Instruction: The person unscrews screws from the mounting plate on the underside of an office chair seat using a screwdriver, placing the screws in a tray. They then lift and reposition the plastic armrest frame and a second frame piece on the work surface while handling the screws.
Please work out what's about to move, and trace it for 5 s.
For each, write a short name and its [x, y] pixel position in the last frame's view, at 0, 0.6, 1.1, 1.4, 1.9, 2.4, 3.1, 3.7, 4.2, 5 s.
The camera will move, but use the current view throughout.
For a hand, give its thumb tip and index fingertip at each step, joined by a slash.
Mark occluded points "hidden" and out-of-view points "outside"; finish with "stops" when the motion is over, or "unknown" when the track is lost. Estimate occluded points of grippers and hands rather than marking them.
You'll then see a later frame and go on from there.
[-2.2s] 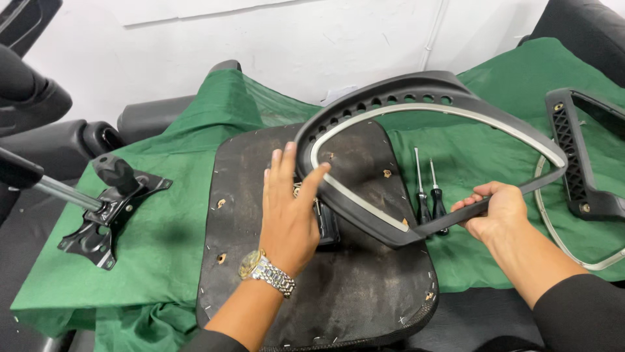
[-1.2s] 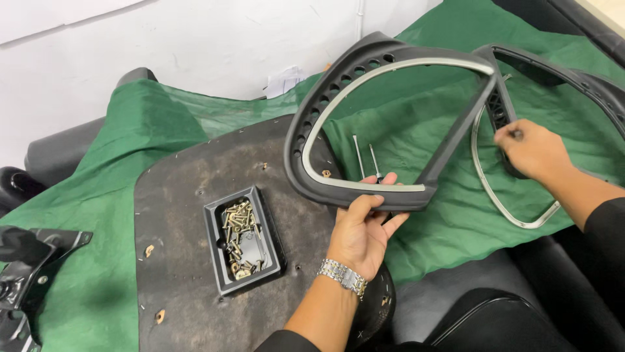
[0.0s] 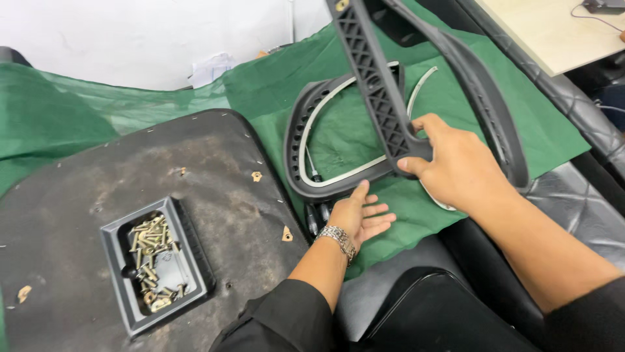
black armrest frame with silver trim: [322, 90] [335, 94] stops
black plastic armrest frame: [376, 88] [162, 141] [98, 203] [109, 199] [87, 218] [112, 206] [134, 185] [177, 172] [177, 162] [174, 168]
curved silver trim strip: [412, 103] [412, 103] [412, 103] [412, 103] [412, 103] [412, 103] [412, 103] [439, 174] [443, 147] [263, 113]
black tray of screws: [156, 264] [156, 264] [156, 264] [156, 264] [169, 241] [183, 234] [205, 210] stops
left hand: [363, 182]/[375, 198] [23, 252]/[107, 213] [92, 304]/[102, 299] [75, 317]/[91, 296] [83, 330]/[114, 310] [85, 310]/[112, 295] outside [317, 249]/[277, 216] [301, 248]/[274, 238] [229, 321]/[218, 289]
right hand: [402, 166]/[419, 128] [251, 285]/[229, 245] [235, 311]/[195, 288] [248, 280]/[228, 261] [173, 278]/[184, 196] [207, 266]/[148, 214] [346, 140]/[329, 128] [446, 193]/[455, 169] [437, 158]/[444, 154] [297, 122]/[287, 115]

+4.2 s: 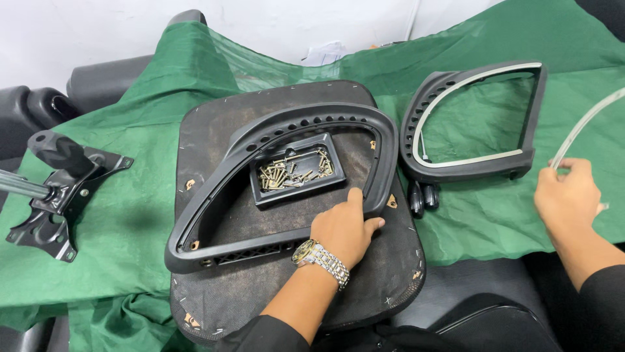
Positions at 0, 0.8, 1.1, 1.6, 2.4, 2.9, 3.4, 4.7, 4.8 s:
black plastic armrest frame: [291, 120] [291, 123] [264, 133] [267, 141] [288, 135] [291, 129] [303, 131] [304, 138] [308, 136]
curved silver trim strip: [559, 158] [371, 86] [319, 145] [293, 159] [304, 178] [312, 175] [334, 176] [330, 172] [335, 170]
left hand: [382, 223]/[356, 208] [306, 268]/[301, 238] [306, 269]/[286, 230] [273, 252]/[279, 237] [284, 246]/[287, 238] [292, 241]/[289, 221] [288, 240]/[291, 241] [310, 239]/[307, 240] [310, 241]/[308, 243]
right hand: [545, 171]/[555, 168] [415, 94]/[405, 88] [367, 164]/[360, 160] [366, 161]/[362, 153] [305, 227]/[313, 226] [300, 234]/[304, 229] [298, 243]/[307, 236] [313, 244]/[324, 237] [313, 243]/[326, 237]

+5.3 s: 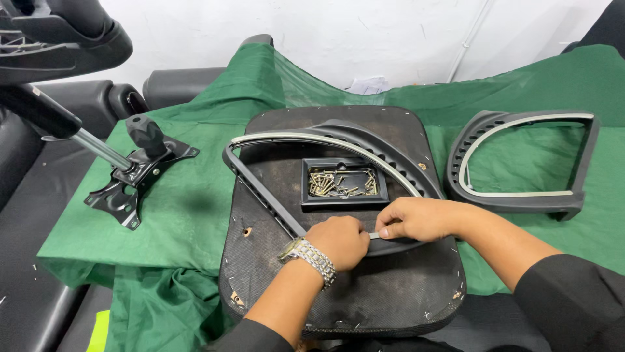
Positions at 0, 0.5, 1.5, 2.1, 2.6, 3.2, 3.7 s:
black plastic armrest frame: [369, 144] [373, 142] [378, 139] [378, 140] [385, 141] stops
curved silver trim strip: [395, 173] [396, 174] [408, 177] [407, 176] [403, 173] [398, 175] [395, 171]
left hand: [366, 234]/[358, 241] [371, 235]/[361, 239] [425, 225]/[410, 231] [431, 237]/[407, 243] [426, 255]/[402, 255] [407, 259]/[394, 230] [411, 254]/[389, 250]
right hand: [382, 236]/[383, 239] [379, 239]/[378, 238] [446, 230]/[435, 212] [420, 215]/[425, 182] [414, 213]/[413, 178] [409, 212]/[407, 188] [405, 201]/[406, 189]

